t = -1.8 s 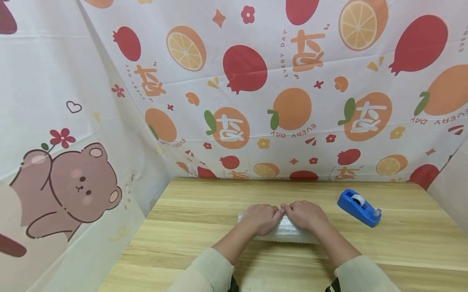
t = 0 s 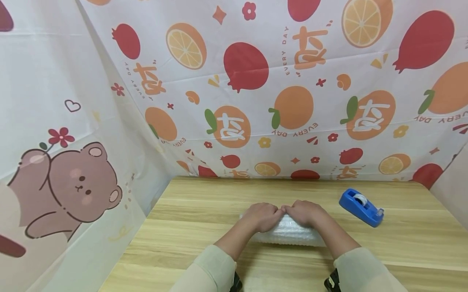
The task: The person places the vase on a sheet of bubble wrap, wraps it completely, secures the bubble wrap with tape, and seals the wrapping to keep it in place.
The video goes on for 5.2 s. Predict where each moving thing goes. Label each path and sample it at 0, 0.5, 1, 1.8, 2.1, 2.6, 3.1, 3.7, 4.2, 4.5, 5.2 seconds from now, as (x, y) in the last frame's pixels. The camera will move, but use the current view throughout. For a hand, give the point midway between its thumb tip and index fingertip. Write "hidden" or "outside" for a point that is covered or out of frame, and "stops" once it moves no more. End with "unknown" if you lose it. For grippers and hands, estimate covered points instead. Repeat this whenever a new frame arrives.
left hand: (270, 212) (271, 212) (273, 214) (277, 230) stops
right hand: (275, 212) (276, 213) (277, 214) (278, 214) (279, 214) (275, 209) (269, 215) (275, 231) stops

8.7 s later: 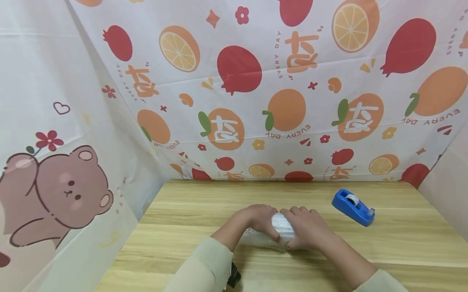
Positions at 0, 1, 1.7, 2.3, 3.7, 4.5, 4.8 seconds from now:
bubble-wrapped vase: (282, 229) (282, 233) (282, 230) (283, 230) (283, 226) (280, 221) (280, 219)

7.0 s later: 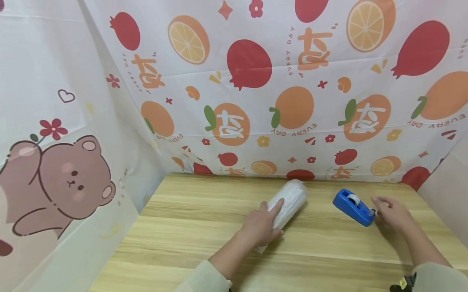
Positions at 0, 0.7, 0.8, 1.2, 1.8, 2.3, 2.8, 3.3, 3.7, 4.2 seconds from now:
blue tape dispenser: (354, 207) (348, 206) (342, 204) (331, 198) stops

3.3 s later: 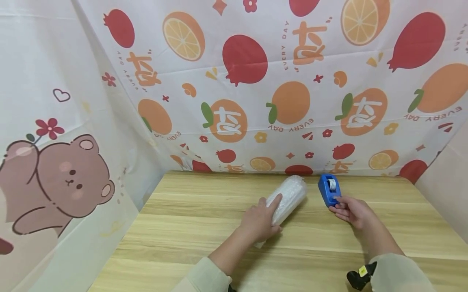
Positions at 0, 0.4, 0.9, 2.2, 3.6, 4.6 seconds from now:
strip of clear tape: hidden (336, 196) (337, 198) (292, 201) (288, 202) (288, 209)
left hand: (270, 213) (270, 213) (271, 213) (275, 219) (277, 221) (273, 214)
right hand: (325, 202) (325, 202) (327, 206) (282, 190) (280, 202) (282, 210)

